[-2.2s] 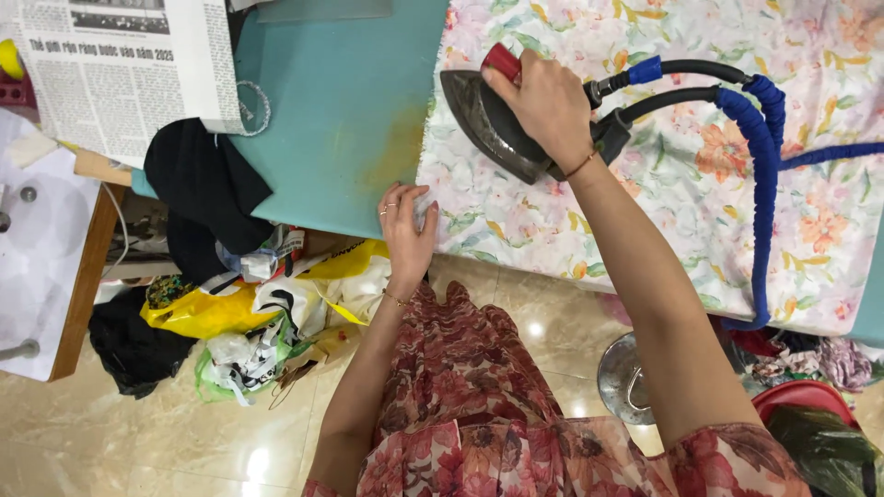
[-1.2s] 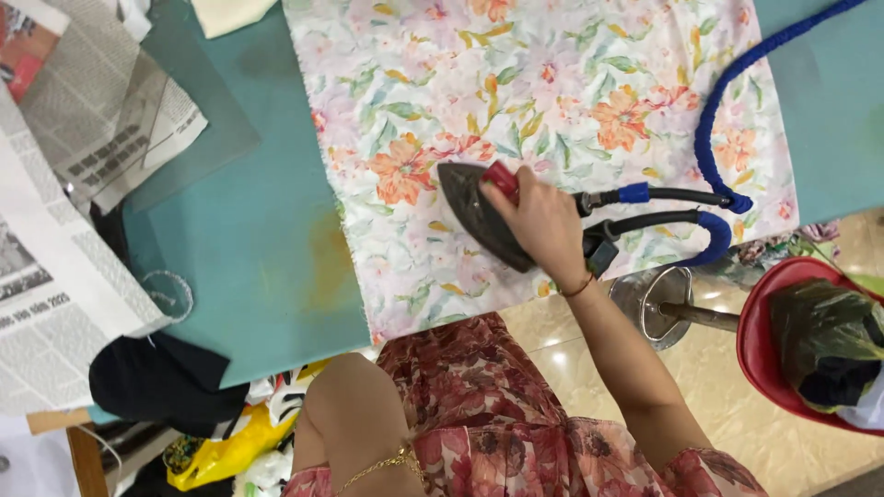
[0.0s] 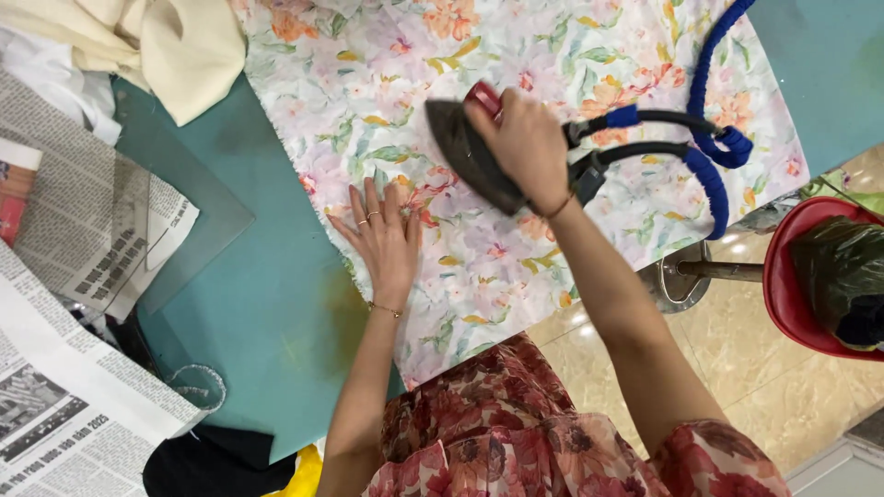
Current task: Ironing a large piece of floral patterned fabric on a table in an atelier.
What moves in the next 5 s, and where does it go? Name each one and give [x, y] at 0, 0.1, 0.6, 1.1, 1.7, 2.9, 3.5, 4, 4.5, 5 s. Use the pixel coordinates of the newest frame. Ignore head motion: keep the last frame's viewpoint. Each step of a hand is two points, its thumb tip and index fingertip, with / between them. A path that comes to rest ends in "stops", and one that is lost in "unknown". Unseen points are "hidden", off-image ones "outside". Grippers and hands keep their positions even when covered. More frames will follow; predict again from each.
steam iron with red handle: [495, 155] [482, 176] [543, 118] [560, 172] [646, 147] [687, 167] [689, 86] [707, 38] [665, 96] [669, 55]
left hand: [415, 214]/[390, 187] [419, 213]/[394, 187] [431, 228]/[408, 199] [473, 233]/[453, 199] [511, 234]/[494, 195] [557, 200]/[547, 160] [594, 70]/[597, 43] [589, 44]/[579, 15] [582, 145]/[581, 115] [583, 171]/[567, 133]
right hand: [468, 108]/[507, 116] [455, 138]/[492, 145] [527, 61]/[568, 76] [549, 125]/[585, 133] [651, 91]/[681, 110] [673, 135]/[706, 146] [701, 25]/[727, 55] outside [659, 44]/[690, 64] outside/[705, 9]

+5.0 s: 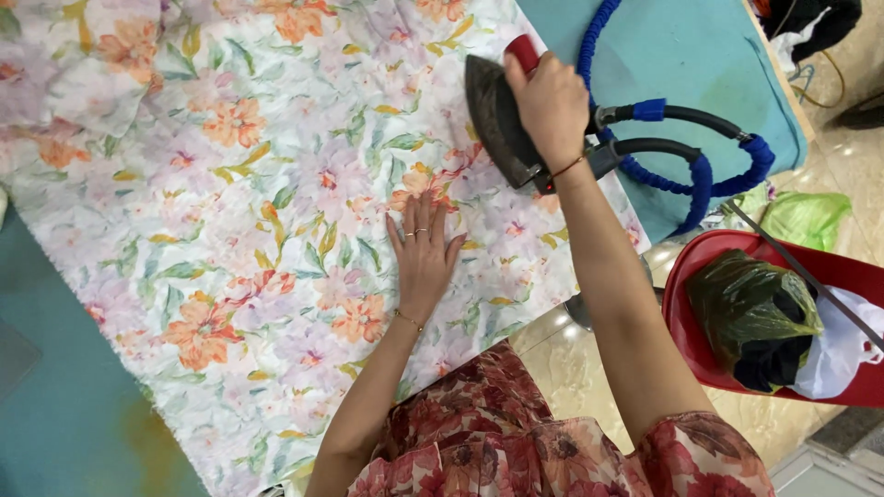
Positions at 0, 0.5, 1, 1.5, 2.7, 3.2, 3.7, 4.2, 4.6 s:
steam iron with red handle: [518, 121] [517, 174] [479, 164] [508, 133] [559, 212] [515, 233] [484, 147] [468, 155] [506, 124]
left hand: [463, 235]/[439, 202] [458, 236]/[441, 209] [409, 221]/[386, 196] [410, 221]/[385, 196] [408, 220]/[386, 193] [408, 219]/[383, 195] [382, 234]/[347, 213] [373, 236]/[335, 218] [374, 237]/[337, 217]
right hand: [506, 58]/[541, 78] [499, 128]/[539, 136] [458, 114]/[496, 125] [494, 73]/[530, 91] [549, 177]/[587, 185] [496, 211]/[537, 214] [458, 102]/[499, 107] [441, 115]/[484, 115] [488, 67]/[528, 79]

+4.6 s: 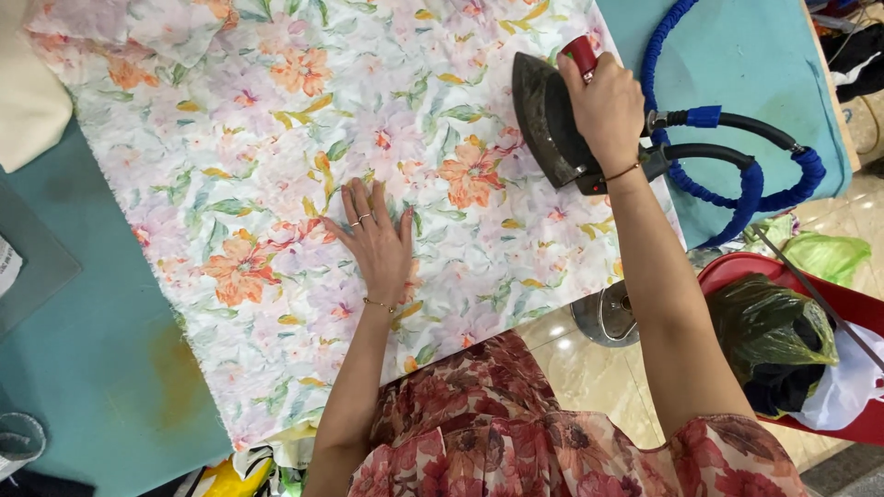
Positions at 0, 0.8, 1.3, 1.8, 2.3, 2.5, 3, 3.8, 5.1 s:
steam iron with red handle: [564, 120] [432, 192] [478, 150] [597, 123] [577, 169] [569, 210] [600, 175] [606, 234] [700, 88]
left hand: [409, 211]/[377, 184] [346, 212]/[308, 190] [347, 210]/[306, 188] [389, 211]/[354, 186] [467, 223]/[441, 187] [471, 220]/[445, 184] [477, 222]/[449, 188] [483, 218]/[455, 185] [237, 337]/[191, 348]
right hand: [559, 60]/[594, 80] [391, 163]/[435, 164] [451, 107]/[492, 117] [611, 57]/[639, 84] [577, 120]/[615, 131] [563, 176]/[601, 184] [600, 137]/[641, 144] [605, 216]/[638, 208] [659, 139]/[685, 121]

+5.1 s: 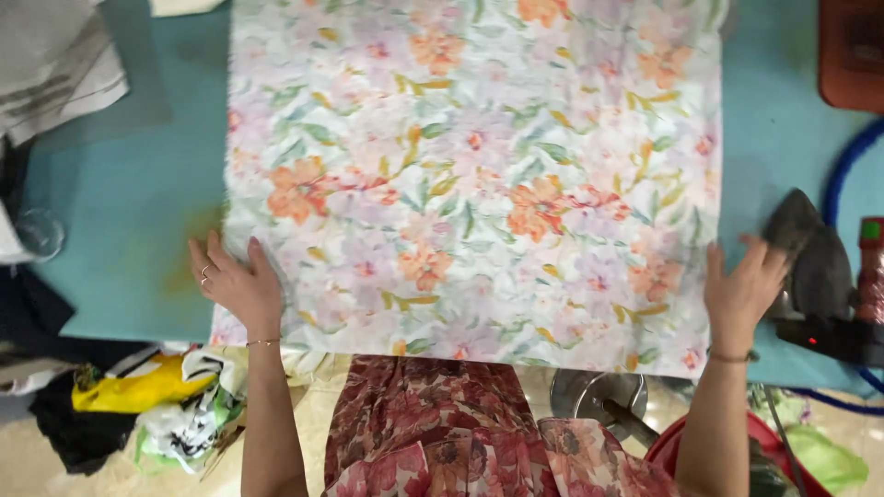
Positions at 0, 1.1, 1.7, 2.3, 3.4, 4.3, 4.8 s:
floral patterned fabric: [472, 173] [463, 159] [446, 192] [463, 190] [443, 146] [400, 136] [388, 89]
left hand: [258, 241]/[215, 230] [261, 231]/[261, 235] [214, 339]/[212, 339] [237, 326]/[243, 328] [272, 67]/[291, 26] outside [180, 20]/[200, 1]
right hand: [713, 252]/[744, 247] [723, 253]/[716, 260] [686, 343]/[683, 344] [680, 338]/[694, 346] [611, 229]/[619, 220] [560, 140]/[582, 122] outside

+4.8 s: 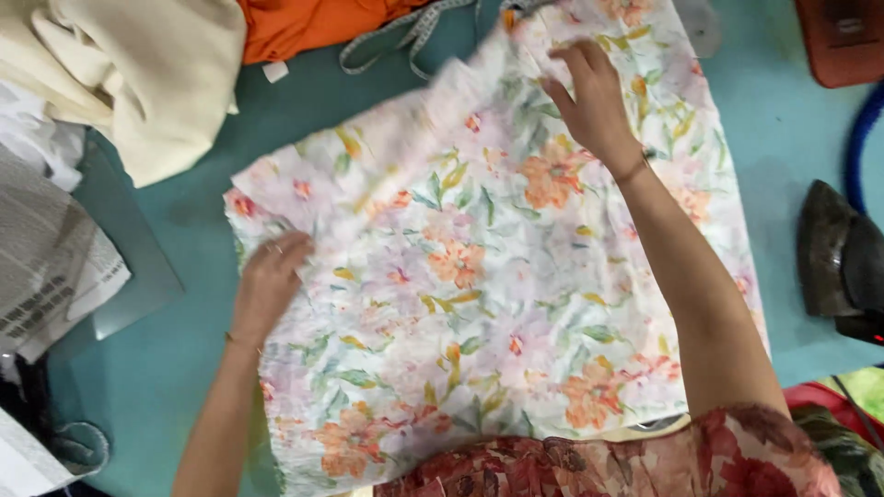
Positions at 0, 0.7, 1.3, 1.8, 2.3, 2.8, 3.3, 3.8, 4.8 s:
floral patterned fabric: [497, 262] [483, 242] [457, 243] [449, 234] [447, 243] [452, 240] [459, 241] [452, 228] [436, 235]
white measuring tape: [412, 33] [413, 12] outside outside outside stops
roll of white interfacing tape: [702, 28] [702, 28] [702, 28] [702, 28] [734, 36] [768, 46] [804, 55] [766, 69] [766, 69]
left hand: [290, 269]/[308, 248] [256, 219]/[253, 200] [167, 94]/[175, 72] [179, 100]/[178, 78] [192, 106]/[184, 94] [192, 120]/[201, 96] [203, 106]/[210, 92] [195, 89]/[193, 77] [145, 82]/[144, 68]
right hand: [546, 82]/[556, 56] [448, 94]/[448, 29] unknown

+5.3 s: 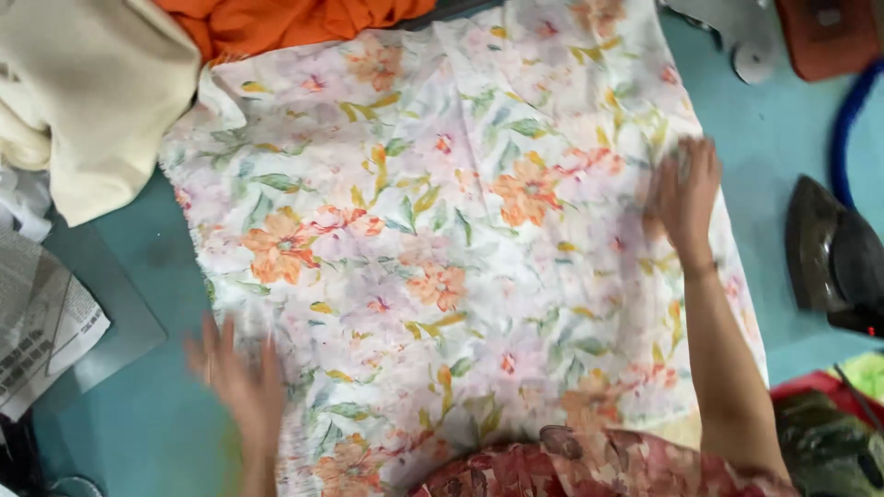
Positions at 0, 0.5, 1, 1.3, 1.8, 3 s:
floral patterned fabric: [463, 242] [476, 265] [493, 287] [503, 310] [504, 303] [503, 268]
left hand: [269, 341]/[232, 319] outside outside outside outside [534, 363]/[521, 340]
right hand: [666, 163]/[683, 148] [782, 369]/[799, 370] [799, 377]/[797, 384] [825, 381]/[819, 383] [811, 384]/[804, 383] [647, 150]/[648, 128]

